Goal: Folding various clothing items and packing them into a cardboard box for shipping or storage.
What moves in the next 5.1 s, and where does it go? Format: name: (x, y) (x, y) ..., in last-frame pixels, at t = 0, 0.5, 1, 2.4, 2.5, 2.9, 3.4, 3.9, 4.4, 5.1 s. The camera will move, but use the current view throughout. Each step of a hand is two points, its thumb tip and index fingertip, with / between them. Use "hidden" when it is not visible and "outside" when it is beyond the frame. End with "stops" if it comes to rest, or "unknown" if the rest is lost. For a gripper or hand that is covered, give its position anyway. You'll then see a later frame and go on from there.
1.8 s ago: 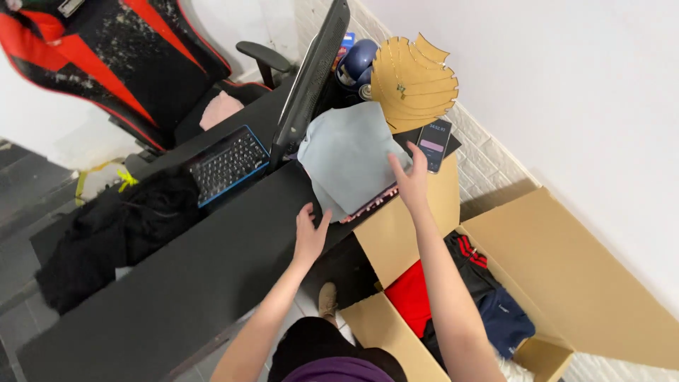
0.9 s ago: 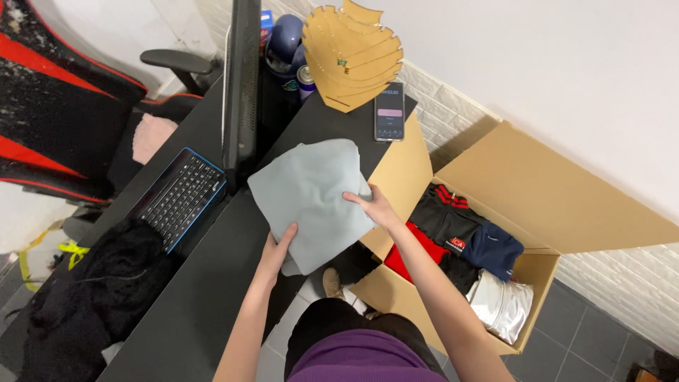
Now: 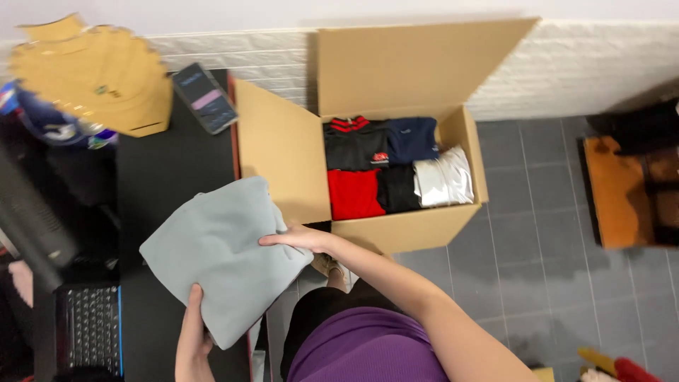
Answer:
light grey-blue garment bundled with a purple one: (225, 255) (359, 224) (444, 189) (420, 126) (420, 126) (418, 127) (419, 122) (420, 138) (426, 170) (448, 173)
folded pink printed top: hidden (416, 261) hidden hidden hidden hidden (426, 127) stops
left hand: (194, 280)/(200, 282) (330, 234)/(329, 238) (425, 188)/(416, 201) (413, 139)/(398, 124) (423, 149)/(412, 125) (413, 162)/(423, 130) (415, 152)/(415, 130) (415, 170)/(418, 153) (417, 151)/(404, 166) (447, 138)/(434, 159)
right hand: (260, 242)/(261, 241) (397, 210)/(387, 202) (476, 178)/(462, 184) (442, 137)/(450, 138) (447, 142)/(452, 148) (450, 149)/(440, 152) (457, 126)/(436, 139) (427, 140)/(432, 144) (434, 179)/(429, 176) (447, 187)/(450, 184)

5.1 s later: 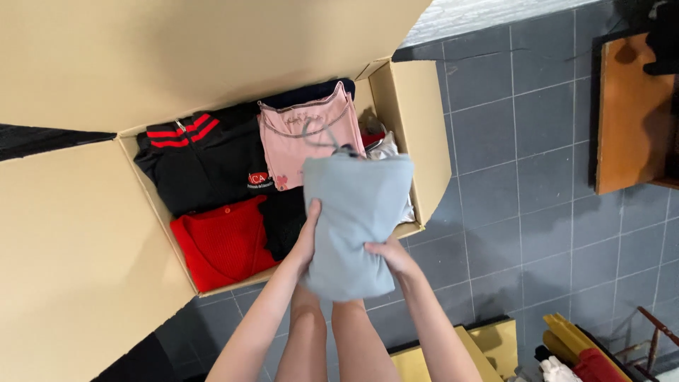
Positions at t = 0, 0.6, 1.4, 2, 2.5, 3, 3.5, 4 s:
light grey-blue garment bundled with a purple one: (353, 225) (426, 141) (363, 107) (350, 105) (350, 99) (357, 102) (357, 100) (360, 106)
left hand: (328, 192)/(328, 202) (385, 146)/(384, 145) (338, 155)/(319, 125) (338, 150)/(320, 120) (336, 151)/(317, 121) (336, 144)/(319, 118) (336, 146)/(321, 117) (321, 174)/(291, 142)
right hand: (354, 249)/(371, 217) (415, 163)/(454, 139) (365, 134)/(387, 101) (364, 117)/(378, 95) (353, 152)/(346, 102) (367, 137)/(357, 99) (370, 123)/(360, 92) (363, 162)/(356, 139)

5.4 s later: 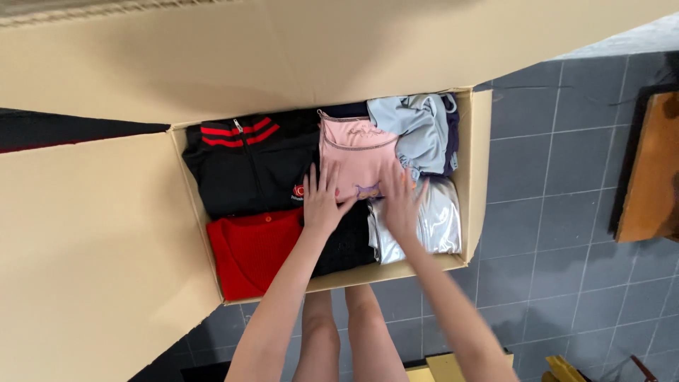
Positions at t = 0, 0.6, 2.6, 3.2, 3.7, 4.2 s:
left hand: (359, 200)/(338, 162) (332, 251)/(318, 216) outside outside outside outside
right hand: (386, 195)/(382, 167) (357, 241)/(374, 210) outside outside outside outside

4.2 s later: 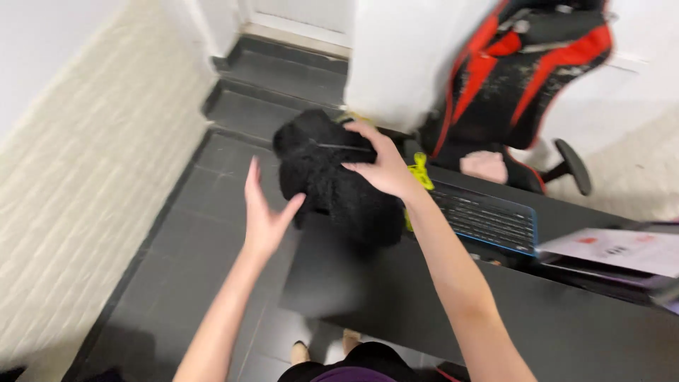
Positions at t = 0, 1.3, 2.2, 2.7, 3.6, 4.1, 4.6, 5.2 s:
fuzzy black sweater: (337, 180) outside (84, 374) outside outside outside outside outside
left hand: (301, 200)/(252, 163) outside outside (150, 377)/(154, 343) (271, 380)/(267, 362) outside outside outside
right hand: (344, 164)/(344, 124) (94, 315)/(95, 318) (159, 345)/(148, 317) (134, 337)/(117, 341) outside/(272, 373) outside outside outside

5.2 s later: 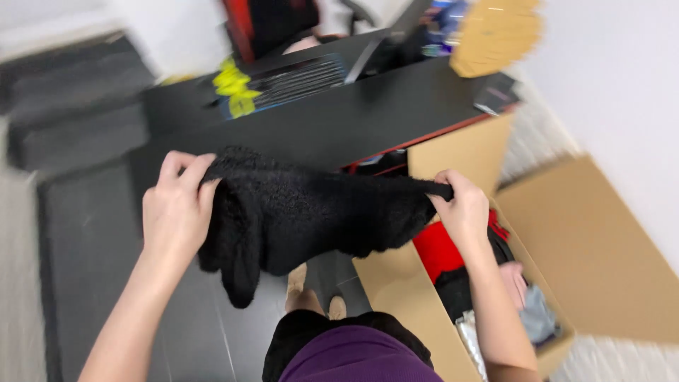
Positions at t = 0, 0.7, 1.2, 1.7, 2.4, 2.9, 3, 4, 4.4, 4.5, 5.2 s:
fuzzy black sweater: (308, 214) (454, 224) outside outside outside outside outside outside outside outside outside
left hand: (214, 177)/(216, 164) (440, 145)/(444, 132) (542, 281)/(550, 286) outside outside outside outside outside outside outside outside
right hand: (431, 199)/(437, 185) (534, 371)/(551, 369) outside outside outside outside outside outside outside outside outside

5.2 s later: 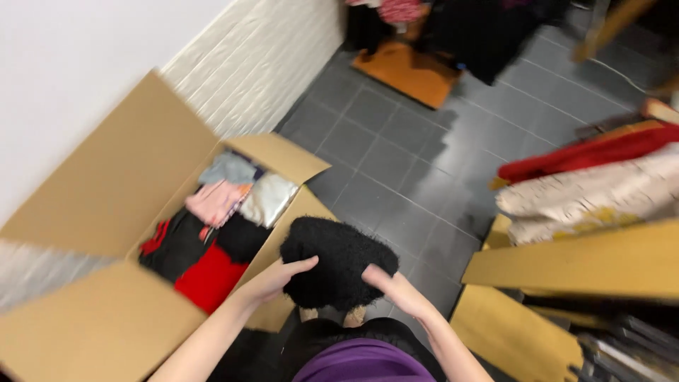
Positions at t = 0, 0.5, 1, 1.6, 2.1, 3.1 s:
fuzzy black sweater: (337, 263) (286, 296) (239, 245) (229, 153) (221, 216) (206, 215)
left hand: (317, 260)/(326, 250) (258, 270)/(255, 266) (193, 197)/(184, 197) (177, 159)/(173, 154) (177, 254)/(167, 253) (207, 266)/(177, 240)
right hand: (372, 272)/(364, 255) (298, 295)/(306, 280) (253, 225)/(264, 224) (210, 189)/(223, 177) (223, 271)/(220, 260) (243, 211)/(215, 191)

